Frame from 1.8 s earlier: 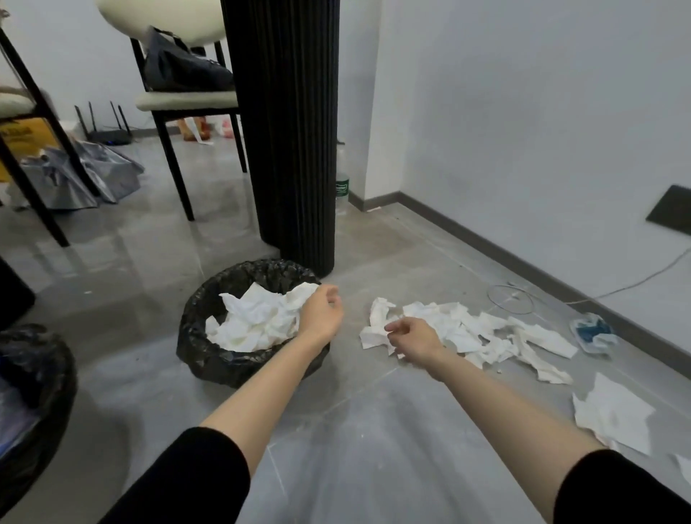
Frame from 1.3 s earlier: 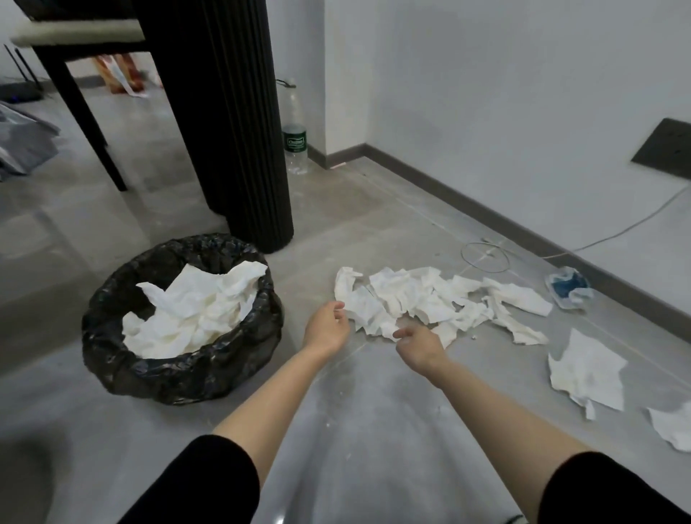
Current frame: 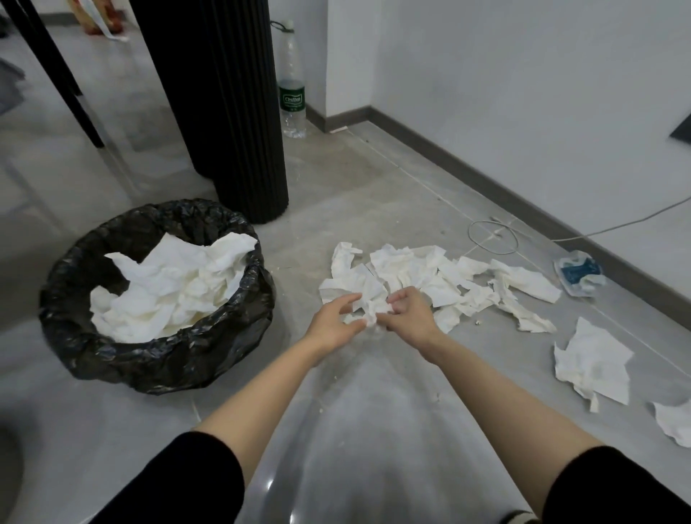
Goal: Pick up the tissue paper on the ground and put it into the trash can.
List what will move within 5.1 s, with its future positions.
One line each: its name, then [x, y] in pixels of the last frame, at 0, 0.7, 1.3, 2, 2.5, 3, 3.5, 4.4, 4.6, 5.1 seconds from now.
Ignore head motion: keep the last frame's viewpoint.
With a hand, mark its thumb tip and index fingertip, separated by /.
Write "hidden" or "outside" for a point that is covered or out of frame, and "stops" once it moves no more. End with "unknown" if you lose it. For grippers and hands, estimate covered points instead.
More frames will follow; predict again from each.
small crumpled white tissue: [369, 310] [181, 250] hidden hidden hidden hidden hidden hidden hidden hidden
white tissue piece: [351, 286] [351, 286] [351, 286] [351, 286] [358, 284] [359, 288] [347, 333] [307, 377] [308, 380] [297, 364]
flat white tissue piece: hidden hidden hidden hidden hidden hidden [343, 293] [333, 313] [335, 326] [333, 333]
left hand: [365, 321]/[360, 294] [170, 255]/[172, 239] [188, 271]/[200, 249] [324, 299]/[330, 284] [325, 296]/[333, 286] [337, 292]/[344, 269] [339, 329]/[344, 316] [300, 361]/[306, 361] [313, 363]/[308, 365] [289, 362]/[303, 351]
right hand: [377, 317]/[389, 304] [246, 258]/[245, 248] [265, 288]/[242, 274] [375, 325]/[373, 303] [364, 306]/[367, 289] [386, 284]/[381, 280] [360, 318]/[352, 310] [334, 320]/[337, 321] [342, 338]/[343, 334] [346, 343]/[342, 333]

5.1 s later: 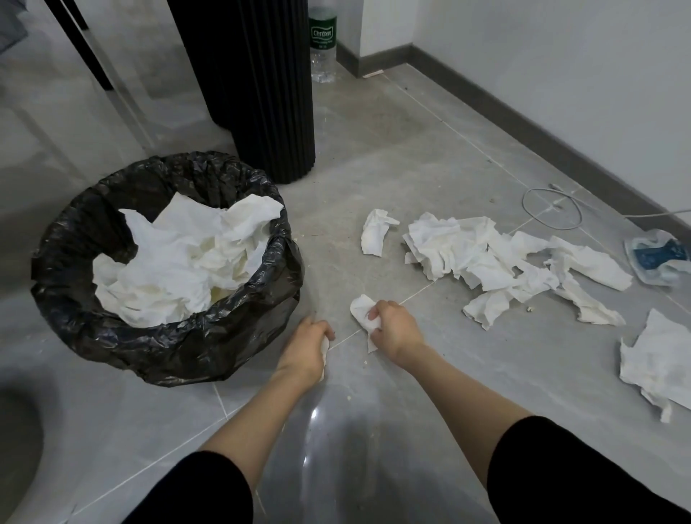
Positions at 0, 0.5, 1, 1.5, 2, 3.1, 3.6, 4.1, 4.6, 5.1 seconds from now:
white tissue piece: [325, 348] [350, 318] [198, 233] [144, 284] hidden hidden hidden hidden hidden hidden
flat white tissue piece: [365, 314] [388, 262] [253, 191] [192, 273] hidden hidden hidden hidden hidden hidden
crumpled white tissue: [487, 307] [487, 307] [487, 307] [487, 307] [487, 307] [487, 307] [475, 312] [436, 329] [418, 298] [425, 296]
wide white tissue piece: hidden hidden hidden hidden hidden [501, 271] [501, 271] [501, 271] [501, 269] [512, 252]
left hand: [315, 344]/[331, 332] [341, 310]/[361, 284] [188, 222]/[182, 178] [132, 281]/[151, 271] [143, 247]/[153, 191] [441, 295]/[450, 269] [436, 304]/[440, 279] [442, 368]/[434, 302] [406, 300]/[430, 287] [417, 296]/[426, 292]
right hand: [379, 326]/[373, 313] [384, 263]/[383, 254] [272, 203]/[264, 183] [232, 280]/[217, 287] [268, 231]/[245, 221] [472, 328]/[469, 305] [481, 336]/[473, 325] [443, 318]/[452, 308] [483, 280]/[469, 274] [513, 279]/[491, 278]

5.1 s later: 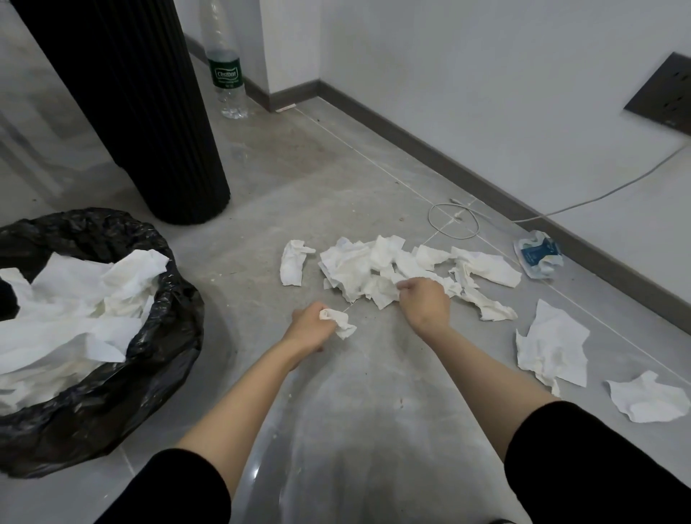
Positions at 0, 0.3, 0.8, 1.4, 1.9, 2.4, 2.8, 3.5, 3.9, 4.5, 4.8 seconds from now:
crumpled white tissue: [338, 321] [321, 315] [67, 261] outside outside hidden hidden hidden hidden hidden hidden
wide white tissue piece: [408, 270] [387, 251] [152, 224] outside outside hidden hidden hidden hidden hidden hidden
left hand: [328, 323]/[336, 318] [329, 295]/[319, 303] [50, 242]/[73, 258] outside outside outside/[9, 364] [22, 375]/[41, 364] [5, 292]/[34, 274] [107, 239]/[140, 198] [353, 212]/[359, 188] [351, 252]/[355, 235]
right hand: [414, 294]/[397, 294] [401, 263]/[411, 242] [210, 231]/[188, 220] outside [37, 366]/[18, 349] [66, 372]/[54, 367] [69, 380]/[106, 358] [145, 263]/[123, 277] [266, 201]/[255, 199] [454, 233]/[423, 224] [429, 273]/[411, 258]

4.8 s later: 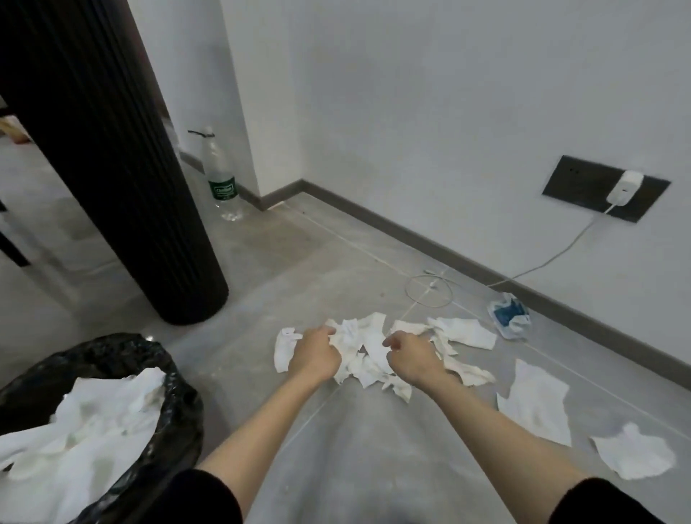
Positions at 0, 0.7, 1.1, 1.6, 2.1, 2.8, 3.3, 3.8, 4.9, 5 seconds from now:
folded white tissue piece: [398, 388] [388, 365] [375, 366] [359, 382] [338, 379] [333, 370] [221, 317] [52, 412] hidden hidden
crumpled white tissue: [367, 371] [367, 371] [367, 371] [371, 377] [374, 382] [374, 387] [278, 347] [116, 402] hidden hidden
left hand: [327, 346]/[331, 328] [340, 379]/[345, 365] [350, 386]/[343, 341] [357, 385]/[354, 373] [330, 375]/[337, 362] [327, 366]/[329, 353] [211, 316]/[213, 300] [62, 376]/[48, 361] [282, 362]/[285, 343] [291, 366]/[295, 348]
right hand: [395, 357]/[381, 342] [380, 381]/[376, 367] [395, 369]/[384, 362] [374, 386]/[374, 377] [384, 393]/[385, 378] [394, 391]/[392, 381] [277, 344]/[281, 339] [128, 390]/[124, 368] [357, 380]/[349, 368] [360, 385]/[349, 372]

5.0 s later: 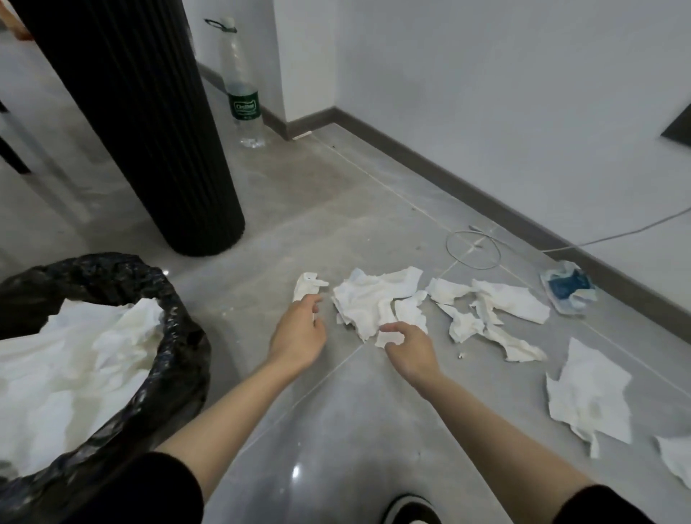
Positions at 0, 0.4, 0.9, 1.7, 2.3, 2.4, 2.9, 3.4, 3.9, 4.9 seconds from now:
white tissue piece: [365, 313] [370, 312] [366, 346] [328, 365] [310, 331] [288, 321] [181, 329] [17, 343] hidden hidden
small white tissue wad: hidden hidden hidden [371, 349] [346, 337] [332, 316] [155, 276] [95, 341] hidden hidden
left hand: [315, 315]/[320, 295] [318, 332]/[320, 313] [367, 363]/[358, 292] [311, 362]/[333, 358] [296, 341]/[313, 331] [277, 331]/[298, 317] [56, 288]/[71, 283] outside [157, 270]/[178, 248] [306, 332]/[304, 312]
right hand: [393, 345]/[379, 329] [367, 354]/[350, 334] [377, 342]/[381, 335] [387, 376]/[374, 343] [347, 340]/[353, 340] [328, 323]/[338, 327] [159, 289]/[174, 297] [98, 318]/[104, 293] [272, 297]/[260, 280] [371, 351]/[357, 335]

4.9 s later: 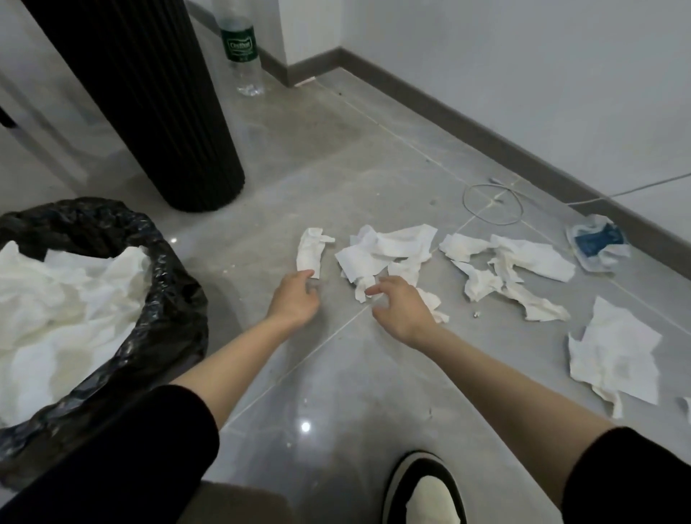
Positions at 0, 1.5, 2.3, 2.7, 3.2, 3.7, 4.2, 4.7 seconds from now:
narrow curled white tissue: [312, 251] [312, 251] [324, 302] [323, 306] [323, 315] [312, 250] [74, 206] outside
flat white tissue piece: [360, 263] [371, 316] [376, 327] [381, 341] [387, 343] [368, 298] [217, 222] [63, 243]
left hand: [310, 288]/[308, 269] [308, 289]/[312, 291] [323, 314]/[304, 327] [321, 336]/[321, 300] [313, 319]/[314, 312] [313, 262]/[304, 255] [64, 213]/[48, 215] outside
right hand: [380, 308]/[365, 292] [403, 329]/[393, 308] [390, 339]/[376, 315] [391, 340]/[378, 315] [394, 343]/[391, 325] [372, 289]/[364, 283] [198, 211]/[184, 194] [8, 245]/[2, 248]

